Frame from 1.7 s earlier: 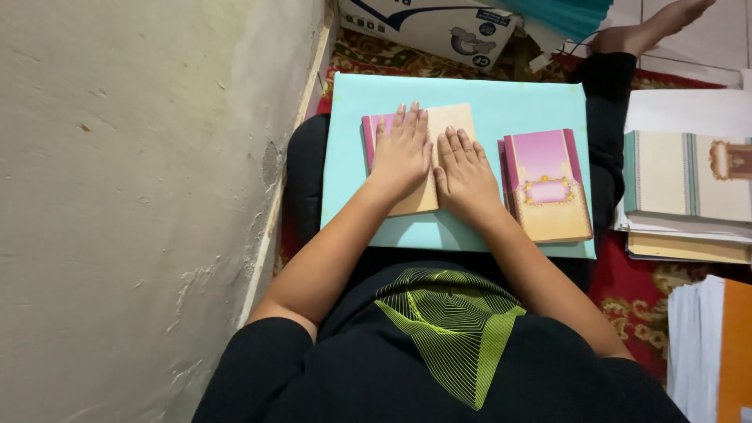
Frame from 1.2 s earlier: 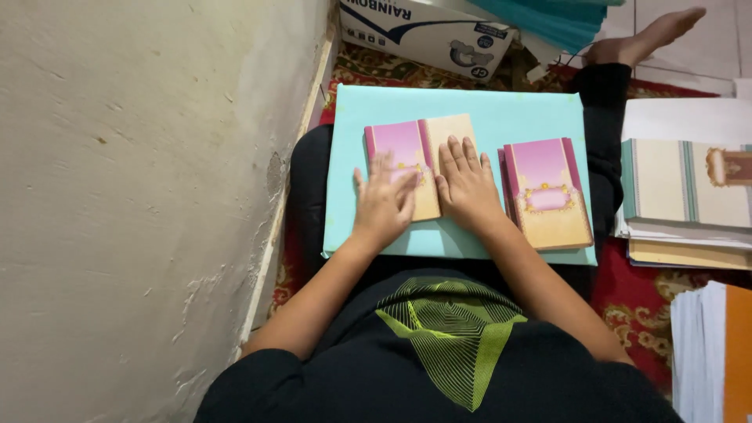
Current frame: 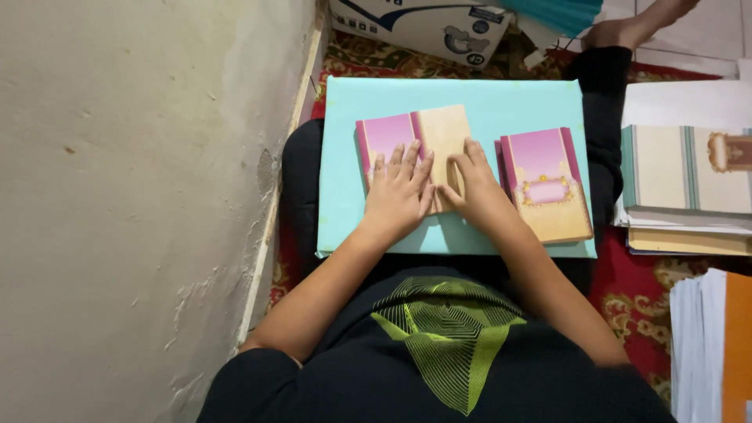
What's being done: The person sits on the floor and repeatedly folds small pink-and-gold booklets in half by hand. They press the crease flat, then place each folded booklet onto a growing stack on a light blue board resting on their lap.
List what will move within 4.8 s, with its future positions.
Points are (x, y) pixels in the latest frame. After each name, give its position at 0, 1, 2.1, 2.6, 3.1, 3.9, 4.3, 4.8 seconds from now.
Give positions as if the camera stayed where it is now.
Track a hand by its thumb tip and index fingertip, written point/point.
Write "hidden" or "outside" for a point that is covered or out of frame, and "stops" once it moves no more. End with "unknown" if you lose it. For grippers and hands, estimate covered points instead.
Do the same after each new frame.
pink-and-gold booklet cover: (546, 184) (546, 184) (459, 172) (427, 155) (428, 163) stops
left hand: (434, 189)/(431, 154) (432, 193)/(429, 160) (433, 184)/(428, 194) (380, 171)/(376, 170) (396, 175)/(374, 152) stops
right hand: (441, 189)/(450, 161) (531, 201)/(570, 174) (531, 173)/(478, 165) (467, 182)/(475, 167) (471, 187)/(465, 166) (472, 188)/(464, 168) stops

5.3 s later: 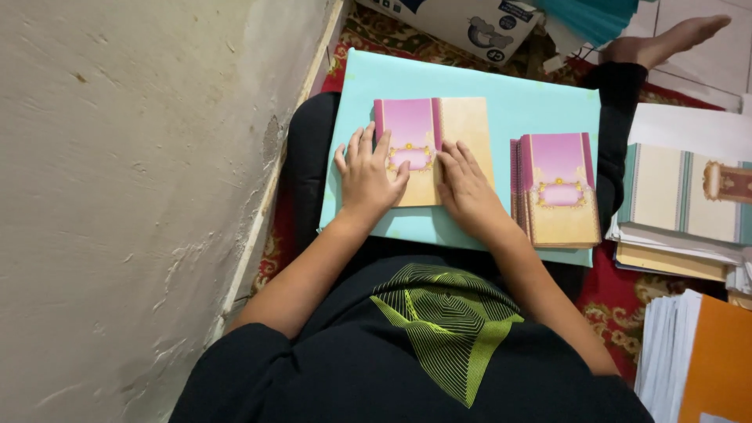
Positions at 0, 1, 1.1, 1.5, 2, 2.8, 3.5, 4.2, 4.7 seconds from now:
pink-and-gold booklet cover: (559, 188) (559, 188) (559, 188) (559, 188) (559, 188) (565, 186) (525, 180) (445, 150) (432, 156)
left hand: (406, 166)/(389, 133) (445, 145)/(438, 111) (447, 142)/(438, 107) (438, 184)/(436, 148) (443, 173)/(436, 135) (442, 175)/(442, 135) (472, 210)/(464, 185) (402, 156)/(390, 164) (404, 162)/(376, 122)
right hand: (443, 187)/(440, 155) (453, 156)/(452, 126) (454, 154)/(452, 125) (458, 161)/(450, 128) (456, 164)/(451, 128) (535, 197)/(594, 185) (530, 192)/(536, 179) (486, 169)/(493, 153) (484, 172)/(485, 154)

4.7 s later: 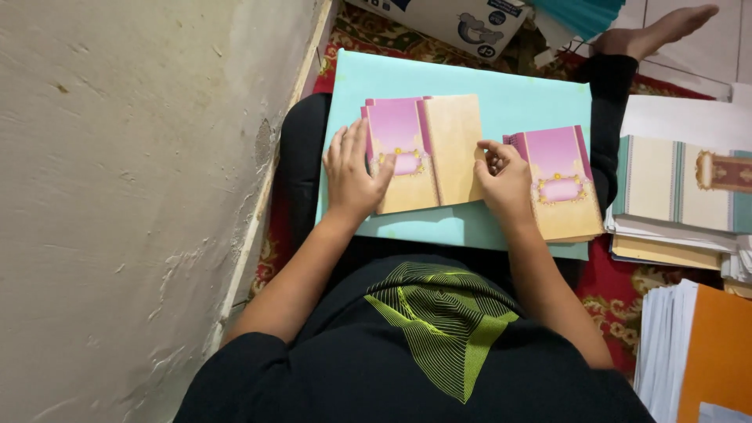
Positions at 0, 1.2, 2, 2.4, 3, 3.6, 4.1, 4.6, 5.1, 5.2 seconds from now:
pink-and-gold booklet cover: (556, 182) (556, 182) (556, 182) (556, 182) (556, 182) (556, 182) (587, 169) (583, 171) (496, 147) (478, 150)
left hand: (397, 159)/(367, 120) (405, 174)/(381, 132) (412, 123)/(415, 96) (412, 120)/(414, 96) (426, 146)/(431, 117) (439, 148)/(430, 111) (440, 157)/(436, 119) (443, 160)/(437, 127) (462, 165)/(440, 167) (457, 159)/(438, 167)
right hand: (479, 167)/(479, 148) (430, 173)/(424, 149) (433, 180)/(419, 138) (424, 154)/(418, 114) (444, 167)/(434, 131) (461, 159)/(450, 159) (548, 176)/(598, 151) (567, 194)/(606, 180) (486, 172)/(490, 164) (509, 175)/(467, 150)

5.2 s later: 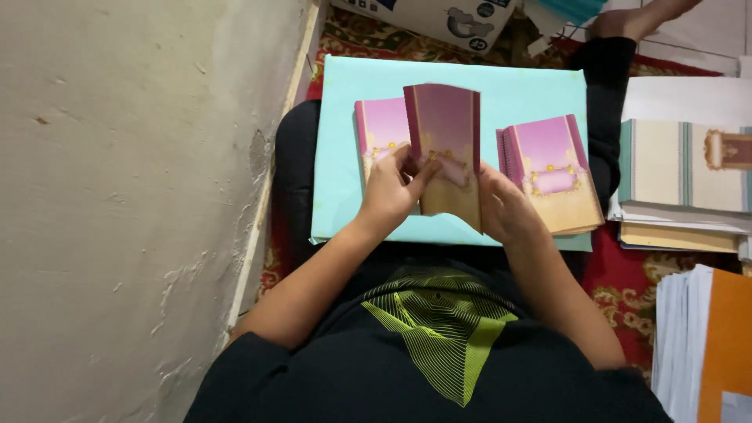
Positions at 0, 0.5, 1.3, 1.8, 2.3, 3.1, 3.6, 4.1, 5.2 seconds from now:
pink-and-gold booklet cover: (445, 156) (424, 149) (414, 148) stops
left hand: (442, 163)/(424, 171) (384, 160)/(371, 145) (398, 169)/(374, 140) (392, 171)/(377, 143) (418, 170)/(412, 134) (410, 128)/(403, 91) (406, 126)/(402, 92) (408, 125)/(404, 92) (427, 154)/(432, 123)
right hand: (493, 176)/(452, 153) (446, 176)/(467, 151) (445, 174)/(460, 148) (431, 175)/(419, 157) (425, 165)/(420, 130) (422, 175)/(418, 139) (423, 192)/(423, 154) (430, 172)/(447, 139) (431, 174)/(448, 136)

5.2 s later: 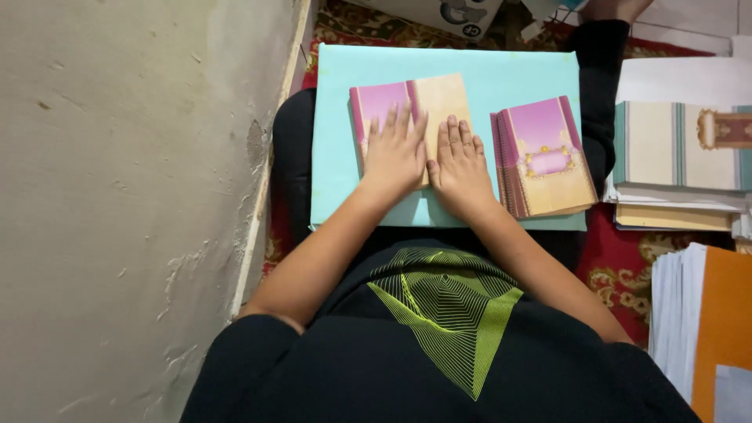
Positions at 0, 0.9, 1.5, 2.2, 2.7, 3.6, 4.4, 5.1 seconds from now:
pink-and-gold booklet cover: (548, 155) (546, 151) (564, 133) (443, 159) (433, 137) (411, 134) stops
left hand: (423, 145)/(426, 112) (417, 168)/(420, 135) (446, 175)/(452, 158) (440, 183)/(419, 183) (397, 151)/(389, 147) (418, 178)/(385, 130) (403, 109)/(400, 83) (374, 110)/(365, 86)
right hand: (428, 164)/(443, 126) (526, 169)/(588, 154) (600, 149)/(597, 148) (481, 175)/(486, 177) (453, 167)/(466, 159) (456, 146)/(458, 147) (416, 188)/(412, 156) (437, 157)/(463, 123)

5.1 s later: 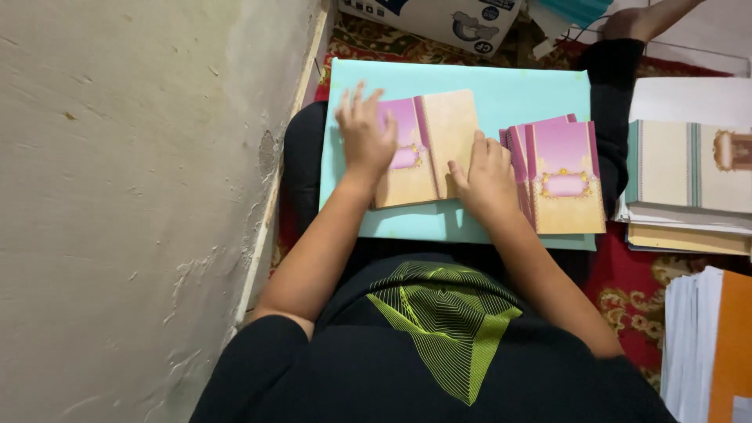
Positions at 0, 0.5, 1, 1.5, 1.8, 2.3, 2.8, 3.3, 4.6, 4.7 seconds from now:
stack of unfolded pink-and-gold booklet covers: (425, 149) (383, 147) (446, 136) (446, 152) (441, 157) (427, 157) stops
left hand: (390, 117)/(382, 92) (344, 140)/(329, 126) (384, 152)/(371, 132) (395, 164)/(382, 141) (396, 171)/(383, 156) (395, 162)/(372, 145) (346, 143)/(314, 134) (362, 155)/(337, 139) (353, 136)/(343, 122) (351, 135)/(346, 120)
right hand: (450, 166)/(478, 133) (425, 171)/(442, 143) (470, 161)/(482, 136) (470, 174)/(475, 157) (464, 181)/(466, 166) (455, 162)/(470, 154) (616, 168)/(622, 160) (605, 164)/(586, 173) (585, 174)/(577, 161) (587, 175)/(579, 160)

